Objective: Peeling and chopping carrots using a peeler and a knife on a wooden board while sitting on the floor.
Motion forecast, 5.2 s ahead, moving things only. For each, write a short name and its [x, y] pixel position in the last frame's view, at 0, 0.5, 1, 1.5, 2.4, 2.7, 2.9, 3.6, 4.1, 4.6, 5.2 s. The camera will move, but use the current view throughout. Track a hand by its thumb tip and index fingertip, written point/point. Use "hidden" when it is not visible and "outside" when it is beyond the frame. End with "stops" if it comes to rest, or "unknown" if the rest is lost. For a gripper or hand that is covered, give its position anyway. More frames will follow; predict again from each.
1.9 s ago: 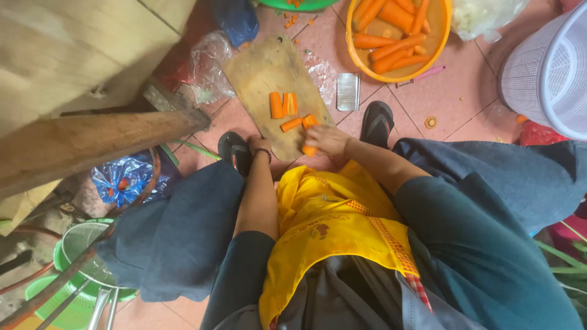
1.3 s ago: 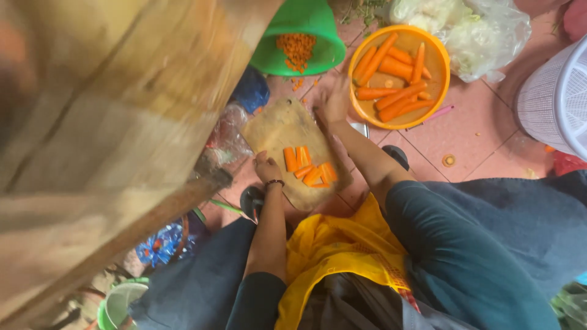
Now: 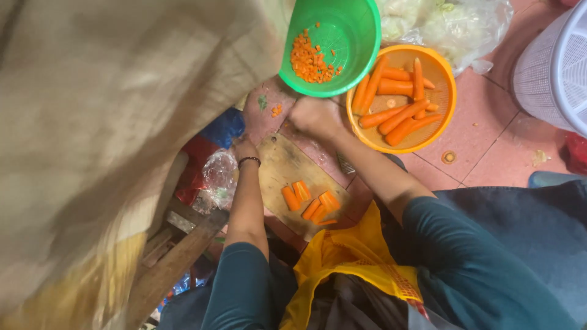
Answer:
wooden cutting board: [295, 183] [295, 183] [295, 183] [295, 183] [285, 171] [273, 175] [264, 176] [263, 149] [266, 146] [275, 138] [265, 134]
green plastic colander: [328, 44] [328, 44] [328, 44] [328, 44] [328, 44] [328, 44] [328, 44] [289, 107] [299, 118] stops
metal crinkle cutter: [346, 164] [346, 164] [346, 164] [346, 164] [346, 164] [346, 164] [346, 164] [346, 164] [346, 164] [332, 134] [315, 200]
pale-cored carrot chunk: [302, 191] [302, 191] [302, 191] [302, 191] [302, 191] [302, 191] [302, 191] [302, 191] [302, 191] [302, 191] [271, 138]
small bunch of diced carrot: [276, 111] [295, 92] [315, 71] [338, 48] hidden hidden hidden hidden hidden hidden hidden
left hand: [248, 135]/[249, 143] [240, 137]/[237, 141] [261, 114]/[256, 110] [273, 121]/[267, 123] [268, 193]/[272, 200] [254, 194]/[259, 196] [245, 197]/[250, 196] [232, 174]/[236, 172] [238, 166]/[241, 169] [254, 161]/[245, 166] [278, 145]/[265, 125]
right hand: [303, 106]/[306, 105] [280, 120]/[268, 109] [280, 116]/[278, 111] [332, 59]/[337, 43] [297, 152]/[302, 146] [283, 153]/[291, 148] [272, 135]/[280, 133] [317, 125]/[319, 115] [325, 137]/[334, 118] [340, 135]/[338, 131] [337, 183]/[323, 178]

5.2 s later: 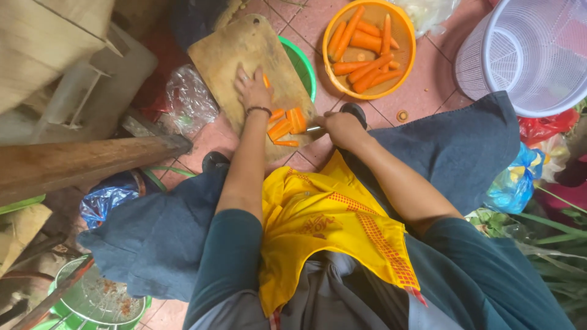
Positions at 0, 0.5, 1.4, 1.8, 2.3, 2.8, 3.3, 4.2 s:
metal crinkle cutter: [315, 128] [296, 100] [273, 118] [247, 113] [222, 127] [214, 124] [222, 121] [220, 140]
pale-cored carrot chunk: [266, 81] [250, 81] stops
narrow carrot wedge: [276, 115] [252, 101] [247, 115] stops
split carrot chunk: [280, 129] [280, 129] [272, 125] [274, 116] [270, 118] [267, 115] [268, 114] hidden
thin carrot sliver: [286, 143] [286, 143] [280, 121] [281, 113] hidden hidden hidden hidden
left hand: [271, 91]/[261, 66] [250, 100]/[248, 96] [276, 128]/[267, 111] [275, 120]/[267, 106] [272, 120]/[267, 106] stops
right hand: [329, 129]/[316, 123] [292, 93]/[285, 91] [307, 116]/[305, 104] [283, 106]/[287, 96] [281, 117]/[282, 106] [278, 114]/[280, 100] [279, 110]/[280, 101] [276, 111]/[277, 105]

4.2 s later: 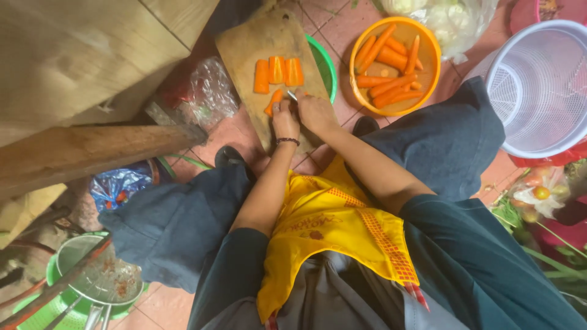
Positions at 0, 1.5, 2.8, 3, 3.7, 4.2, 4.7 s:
metal crinkle cutter: [293, 96] [291, 102] [321, 97] [317, 100] [304, 100] [304, 102] [300, 105]
left hand: [292, 110]/[289, 101] [290, 118]/[288, 107] [289, 124]/[302, 111] [296, 125]/[295, 104] [302, 124]/[297, 105] [301, 127]/[296, 108] [296, 122]/[296, 107]
right hand: [300, 103]/[302, 97] [297, 110]/[297, 103] [320, 107]/[325, 95] [317, 111]/[322, 101] [307, 109]/[310, 99] [307, 108]/[308, 102] [307, 108]/[308, 104]

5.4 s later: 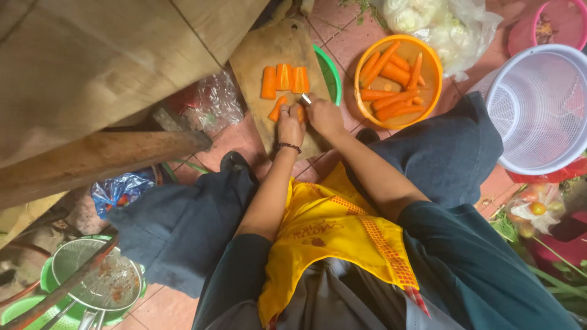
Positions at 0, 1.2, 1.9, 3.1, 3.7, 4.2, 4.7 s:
wooden cutting board: [283, 87] [283, 87] [283, 87] [283, 87] [278, 99] [278, 105] [281, 105]
metal crinkle cutter: [305, 100] [297, 104] [297, 103] [317, 145] [318, 153] [327, 143] [313, 109]
split carrot chunk: [301, 114] [316, 100] [316, 100] [302, 114] [311, 114] [311, 114] [318, 104]
left hand: [303, 122]/[298, 105] [295, 121]/[295, 104] [296, 118]/[296, 106] [306, 128]/[296, 105] [252, 105]/[240, 99] [255, 119]/[251, 116] [251, 119]/[240, 114]
right hand: [309, 107]/[312, 101] [306, 110]/[306, 106] [302, 111]/[305, 107] [328, 139]/[317, 137] [328, 144]/[322, 141] [336, 134]/[338, 136] [314, 118]/[316, 113]

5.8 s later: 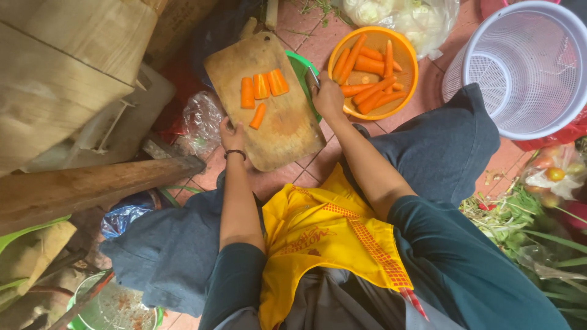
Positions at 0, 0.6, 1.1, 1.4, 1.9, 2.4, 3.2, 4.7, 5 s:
wooden cutting board: [264, 101] [266, 89] stops
metal crinkle cutter: [313, 80] [304, 87] [314, 84] [303, 87] [295, 82] [283, 85] [288, 87] [281, 96] [278, 100]
wide carrot chunk: [277, 82] [277, 82] [288, 106] [294, 109] [289, 100] [287, 104] [290, 107] hidden hidden
left hand: [241, 122]/[228, 116] [274, 104]/[269, 94] [280, 104]/[288, 93] [287, 114]/[290, 100] [289, 101]/[283, 91] [286, 103]/[282, 97] [287, 113]/[285, 97] [280, 102]/[280, 97] [275, 101]/[280, 100]
right hand: [314, 85]/[320, 78] [304, 97]/[311, 89] [312, 96]/[320, 82] [304, 98]/[309, 86] [296, 90]/[301, 80] [293, 93]/[292, 83] [291, 96]/[295, 85] [289, 104]/[290, 98] [286, 105]/[287, 100]

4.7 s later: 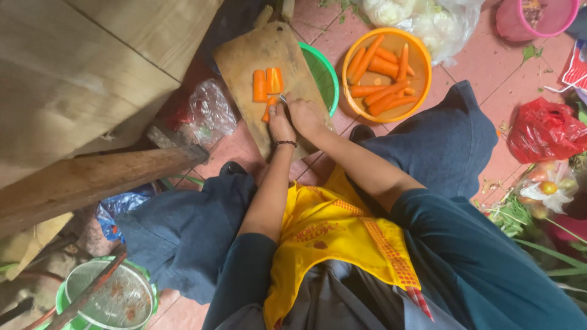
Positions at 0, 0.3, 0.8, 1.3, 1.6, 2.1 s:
wide carrot chunk: hidden hidden hidden [302, 102] [282, 108] [303, 100]

